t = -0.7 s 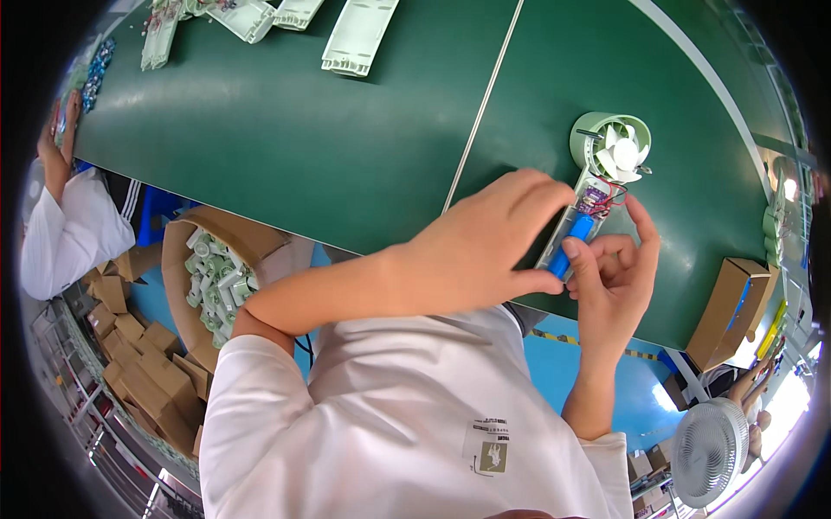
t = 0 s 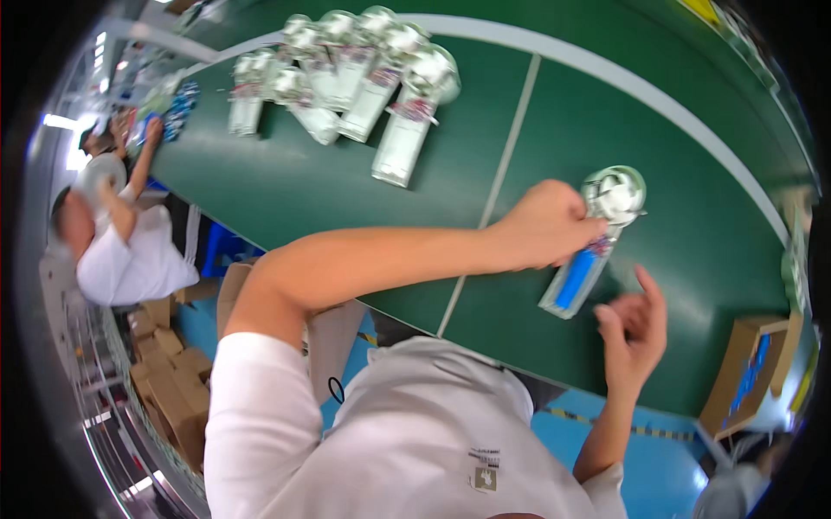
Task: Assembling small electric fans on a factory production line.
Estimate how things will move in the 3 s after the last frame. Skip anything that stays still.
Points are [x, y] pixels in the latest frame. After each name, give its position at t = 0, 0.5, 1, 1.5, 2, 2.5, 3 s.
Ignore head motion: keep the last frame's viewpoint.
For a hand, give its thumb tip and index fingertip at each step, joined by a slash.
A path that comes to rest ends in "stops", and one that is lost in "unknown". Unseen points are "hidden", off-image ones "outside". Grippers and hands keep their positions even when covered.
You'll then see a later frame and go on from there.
mint green handheld fan with blue battery: [599, 235] outside outside outside hidden hidden hidden
mint green handheld fan without battery: [414, 112] [414, 112] [406, 131] [500, 215] [574, 288] [585, 287] [589, 294]
left hand: [606, 227]/[579, 249] outside [441, 83]/[445, 50] [529, 186]/[528, 155] [615, 265]/[612, 227] [554, 345]/[546, 325] [551, 326]/[535, 274]
right hand: [604, 302]/[630, 273] [612, 301]/[619, 290] [612, 297]/[615, 287] [595, 299]/[593, 285] [576, 318]/[580, 316] [580, 312]/[570, 319] [583, 312]/[584, 303]

